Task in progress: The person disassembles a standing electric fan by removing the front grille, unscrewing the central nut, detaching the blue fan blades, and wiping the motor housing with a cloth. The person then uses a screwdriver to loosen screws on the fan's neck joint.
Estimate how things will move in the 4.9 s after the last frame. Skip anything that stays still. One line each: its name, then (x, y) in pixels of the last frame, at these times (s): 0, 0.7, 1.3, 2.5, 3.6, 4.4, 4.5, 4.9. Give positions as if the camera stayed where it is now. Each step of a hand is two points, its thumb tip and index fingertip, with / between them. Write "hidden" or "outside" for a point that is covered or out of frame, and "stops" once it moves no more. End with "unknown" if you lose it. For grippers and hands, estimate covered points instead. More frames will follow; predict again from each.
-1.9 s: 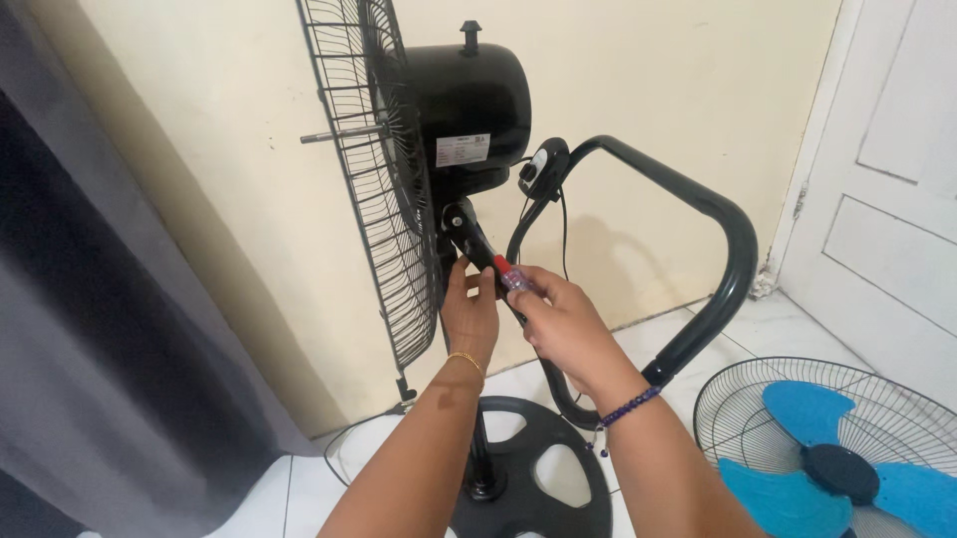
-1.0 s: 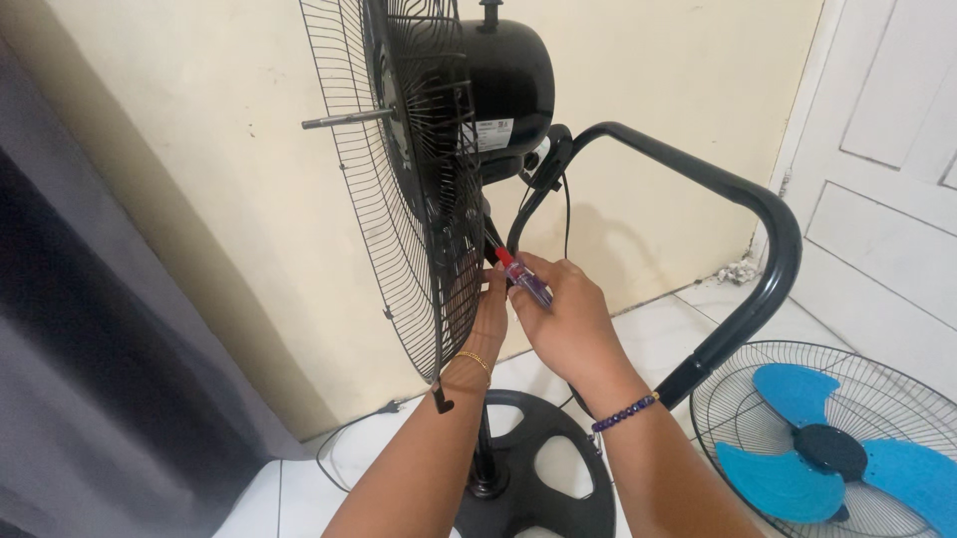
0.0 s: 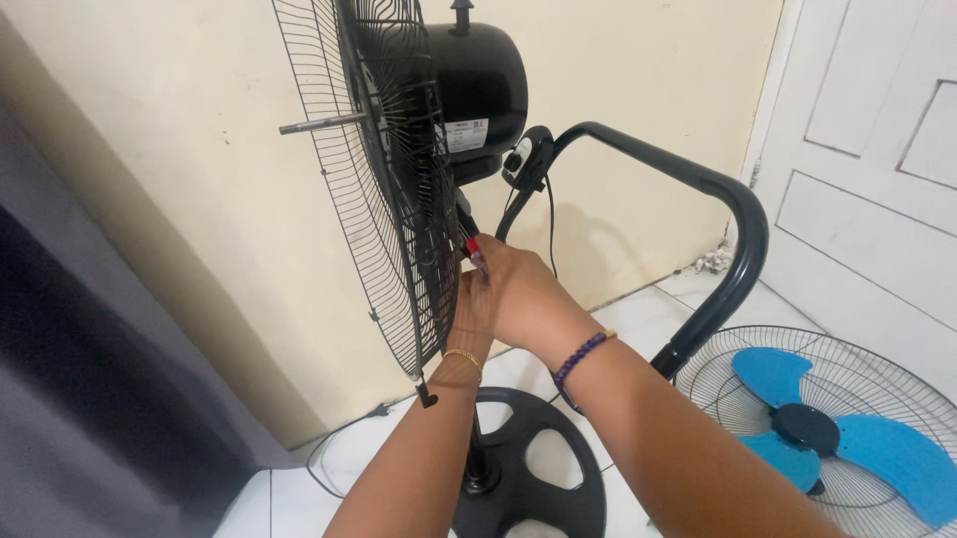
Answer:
screwdriver with red and purple handle: (474, 251) (478, 238) (501, 238) (512, 230) (519, 229) (515, 229) (511, 229) (489, 230)
left hand: (479, 274)/(490, 255) (507, 251)/(499, 234) (492, 295)/(460, 284) (476, 239)/(454, 257) (493, 246)/(457, 266) (492, 267)/(469, 261) (486, 272)/(459, 262) (492, 265)/(481, 265)
right hand: (476, 275)/(480, 253) (468, 267)/(482, 267) (520, 253)/(517, 252) (523, 248)/(526, 229) (529, 243)/(544, 221) (535, 253)/(540, 230) (527, 249)/(535, 233) (502, 246)/(511, 227)

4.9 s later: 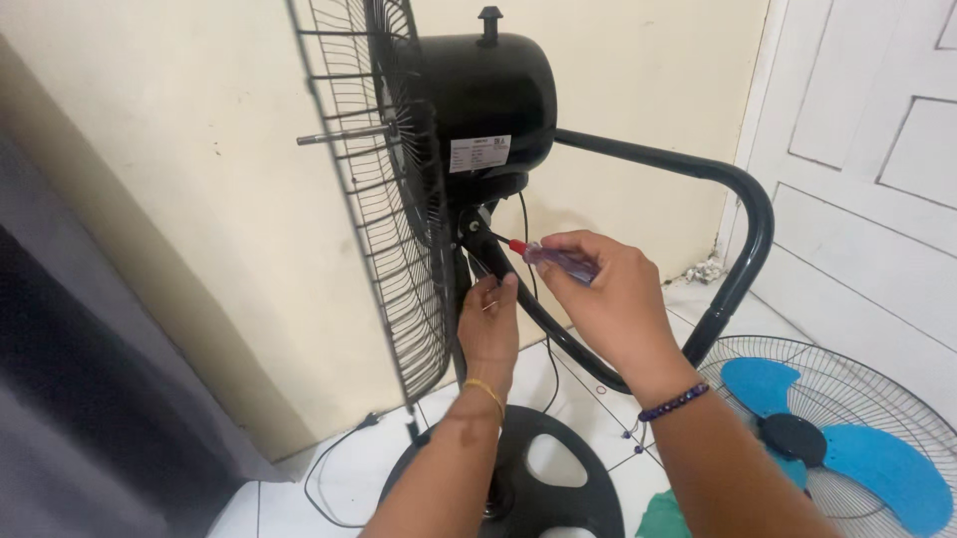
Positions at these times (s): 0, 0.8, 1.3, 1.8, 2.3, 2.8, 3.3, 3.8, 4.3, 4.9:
screwdriver with red and purple handle: (523, 250) (509, 251) (503, 249) (505, 244) (501, 244) (492, 240) (512, 241) (506, 252) (507, 248) (508, 244)
left hand: (514, 283)/(500, 282) (504, 266)/(505, 259) (510, 265)/(506, 249) (508, 267)/(509, 257) (511, 267)/(505, 251) (509, 265)/(500, 255) (510, 264)/(506, 259) (511, 263)/(505, 269) (510, 263)/(514, 276) (512, 261)/(517, 276)
right hand: (539, 266)/(545, 246) (519, 263)/(511, 276) (518, 274)/(524, 265) (529, 278)/(525, 250) (517, 272)/(518, 252) (529, 281)/(518, 251) (519, 252)/(519, 250) (511, 265)/(505, 262) (508, 246)/(535, 253) (513, 262)/(524, 269)

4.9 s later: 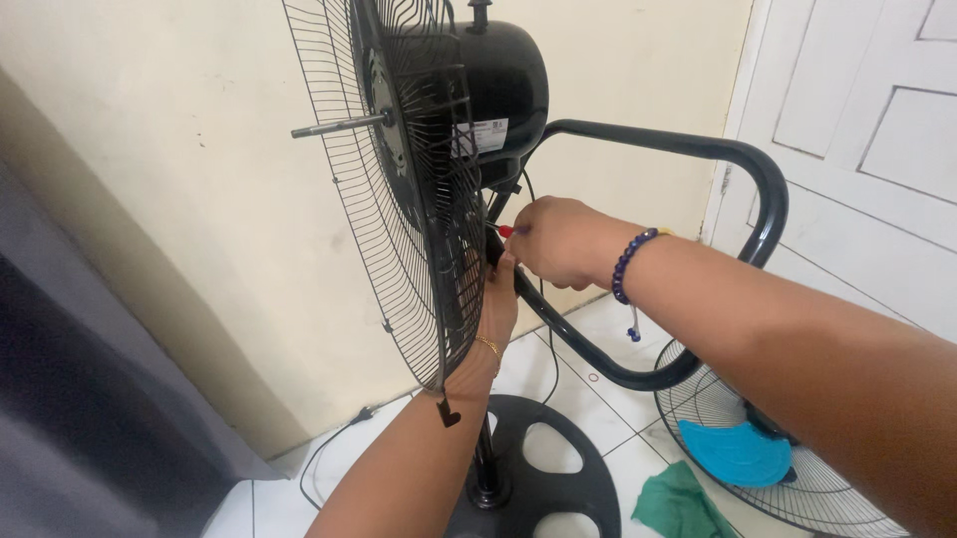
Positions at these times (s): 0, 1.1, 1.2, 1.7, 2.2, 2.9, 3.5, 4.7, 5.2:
left hand: (508, 250)/(514, 266) (515, 253)/(513, 249) (517, 252)/(515, 249) (506, 252)/(499, 252) (511, 249)/(498, 237) (505, 250)/(506, 257) (501, 251)/(499, 264) (504, 250)/(504, 252) (496, 250)/(482, 247)
right hand: (513, 250)/(523, 257) (516, 255)/(515, 241) (524, 246)/(526, 255) (509, 241)/(516, 245) (508, 254)/(514, 256) (518, 234)/(511, 242) (504, 241)/(510, 242) (527, 249)/(511, 260) (517, 259)/(524, 230)

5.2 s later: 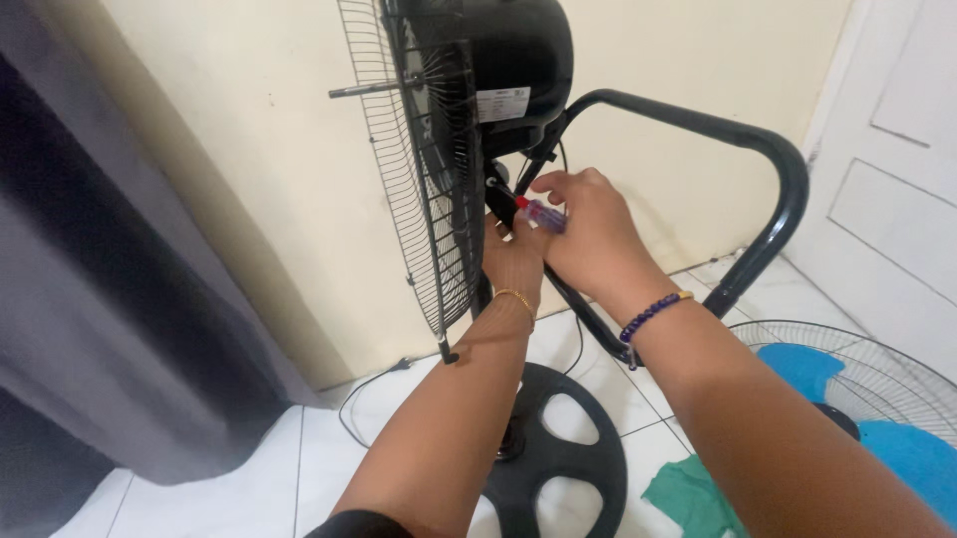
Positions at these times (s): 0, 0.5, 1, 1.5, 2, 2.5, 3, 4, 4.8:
left hand: (521, 213)/(509, 209) (520, 205)/(509, 209) (521, 217)/(506, 213) (522, 214)/(499, 208) (556, 223)/(532, 200) (564, 220)/(533, 199) (565, 219)/(524, 203) (534, 212)/(471, 229) (536, 205)/(471, 220)
right hand: (527, 220)/(539, 192) (532, 204)/(541, 211) (530, 224)/(536, 213) (533, 198)/(558, 214) (536, 228)/(540, 219) (535, 221)/(551, 202) (529, 211)/(536, 220) (538, 214)/(545, 215) (545, 203)/(546, 209)

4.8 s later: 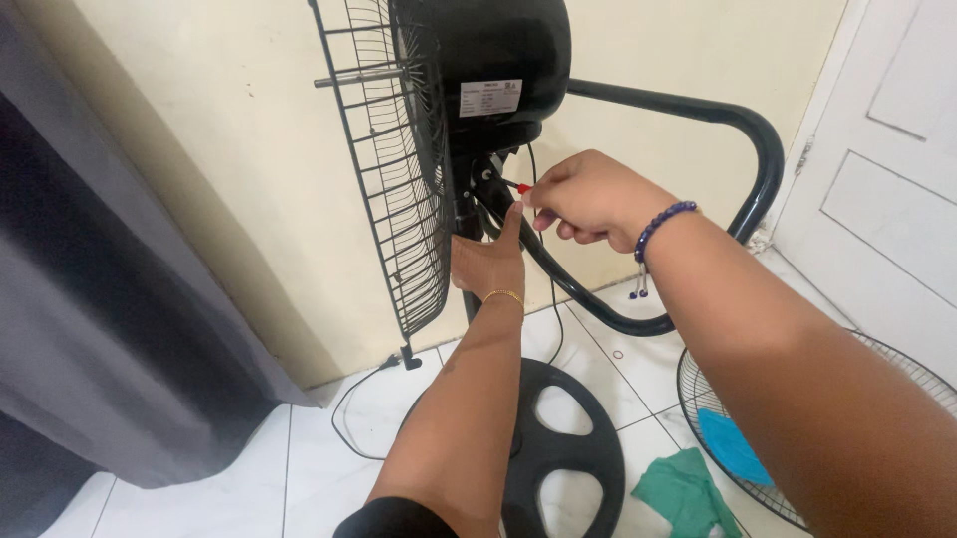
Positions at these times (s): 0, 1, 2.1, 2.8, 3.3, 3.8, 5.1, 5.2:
screwdriver with red and purple handle: (523, 188) (536, 183) (523, 185) (537, 198) (537, 210) (599, 227) hidden hidden
black standing fan: (468, 146) (471, 147) (478, 148) (472, 148) (474, 148) (483, 145) (499, 148) (497, 151)
left hand: (523, 202)/(456, 217) (530, 207)/(456, 222) (532, 210)/(462, 220) (530, 208)/(458, 219) (532, 209)/(461, 220) (503, 255)/(469, 238) (504, 256)/(488, 247) (502, 255)/(485, 248)
right hand: (531, 201)/(532, 207) (530, 194)/(539, 190) (542, 213)/(549, 199) (544, 190)/(531, 213) (545, 197)/(521, 220) (602, 233)/(590, 247) (506, 347)/(516, 312) (505, 345)/(512, 311)

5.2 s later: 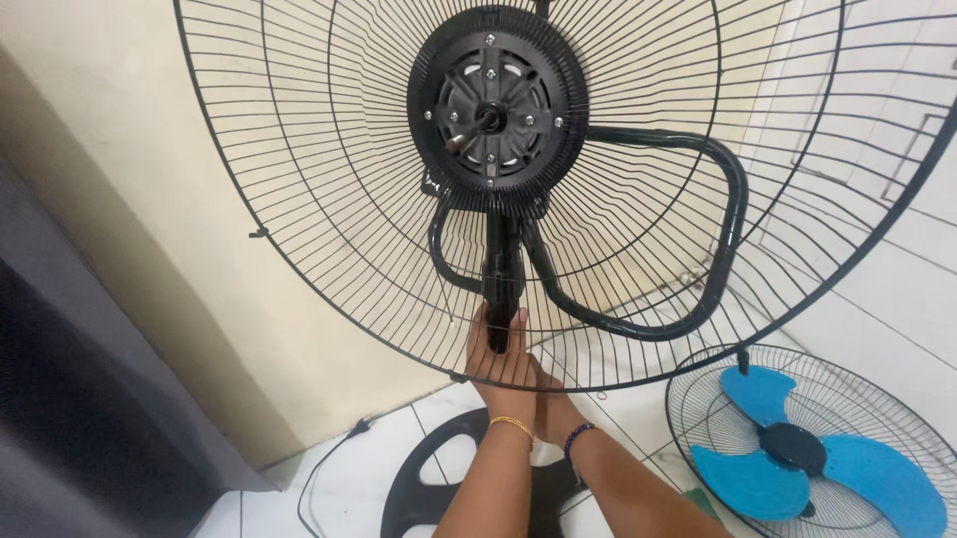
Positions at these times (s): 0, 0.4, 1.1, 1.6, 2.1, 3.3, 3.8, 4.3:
screwdriver with red and purple handle: hidden hidden (567, 359) (629, 360) (698, 361) (770, 459) (726, 326) (829, 307)
black standing fan: (501, 200) (533, 191) (559, 180) (586, 184) (574, 194) (526, 195) (518, 180) (485, 202)
left hand: (521, 315)/(496, 306) (544, 308)/(518, 294) (560, 297)/(538, 276) (578, 305)/(547, 277) (602, 364)/(602, 355) (576, 376)/(548, 350) (544, 325)/(517, 310) (535, 356)/(521, 358)
right hand: (508, 402)/(511, 363) (530, 395)/(533, 357) (543, 372)/(553, 343) (571, 375)/(573, 357) (697, 365)/(681, 355) (746, 460)/(741, 463) (692, 328)/(678, 323) (798, 299)/(774, 296)

